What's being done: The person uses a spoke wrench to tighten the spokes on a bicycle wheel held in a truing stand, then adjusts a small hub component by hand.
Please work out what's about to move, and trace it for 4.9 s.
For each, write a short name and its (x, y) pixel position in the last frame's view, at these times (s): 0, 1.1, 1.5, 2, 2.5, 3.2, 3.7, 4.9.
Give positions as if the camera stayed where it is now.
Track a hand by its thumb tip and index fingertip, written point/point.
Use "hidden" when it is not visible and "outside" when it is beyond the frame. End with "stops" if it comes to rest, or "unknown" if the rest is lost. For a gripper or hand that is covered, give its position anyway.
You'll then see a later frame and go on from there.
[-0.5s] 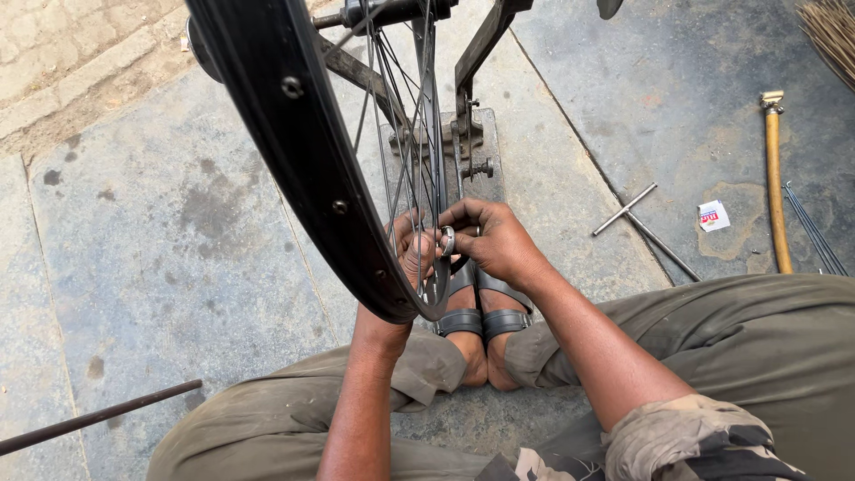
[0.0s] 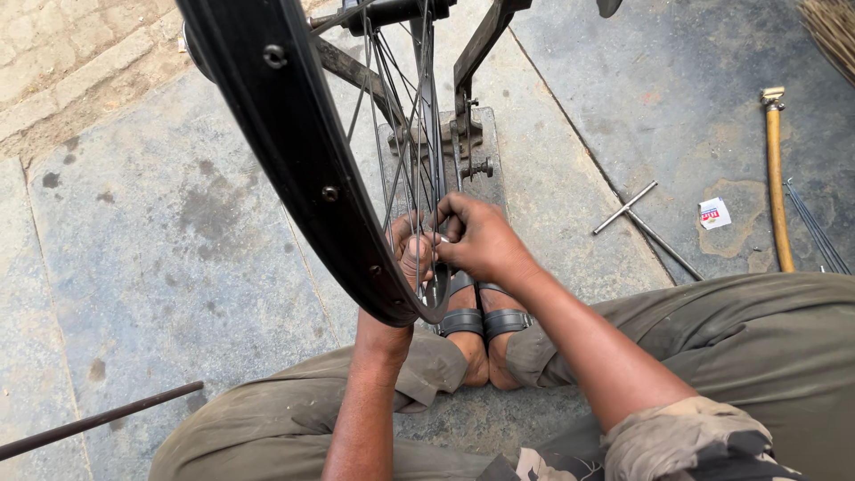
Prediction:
left hand: (423, 238)/(416, 215) (412, 225)/(404, 209) (419, 229)/(410, 211) (428, 234)/(411, 207) (427, 243)/(407, 208) (428, 242)/(402, 205) (427, 242)/(406, 207) (408, 230)/(405, 216)
right hand: (431, 244)/(438, 227) (437, 244)/(430, 234) (438, 258)/(438, 239) (451, 235)/(444, 219) (433, 250)/(429, 231) (435, 243)/(436, 226) (424, 249)/(439, 229) (442, 229)/(444, 213)

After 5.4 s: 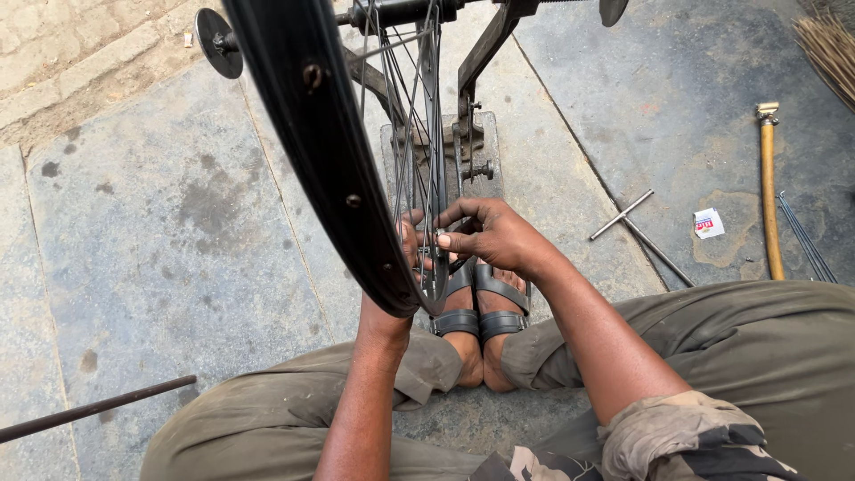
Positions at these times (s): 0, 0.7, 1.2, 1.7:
black spoked bicycle wheel: (363, 151) (342, 152) (354, 151) (359, 150)
round silver spoke wrench: (440, 239) (434, 250) (435, 249) (452, 218)
right hand: (441, 241)/(441, 225) (430, 250)/(420, 225) (419, 266)/(433, 247) (455, 220)/(455, 208)

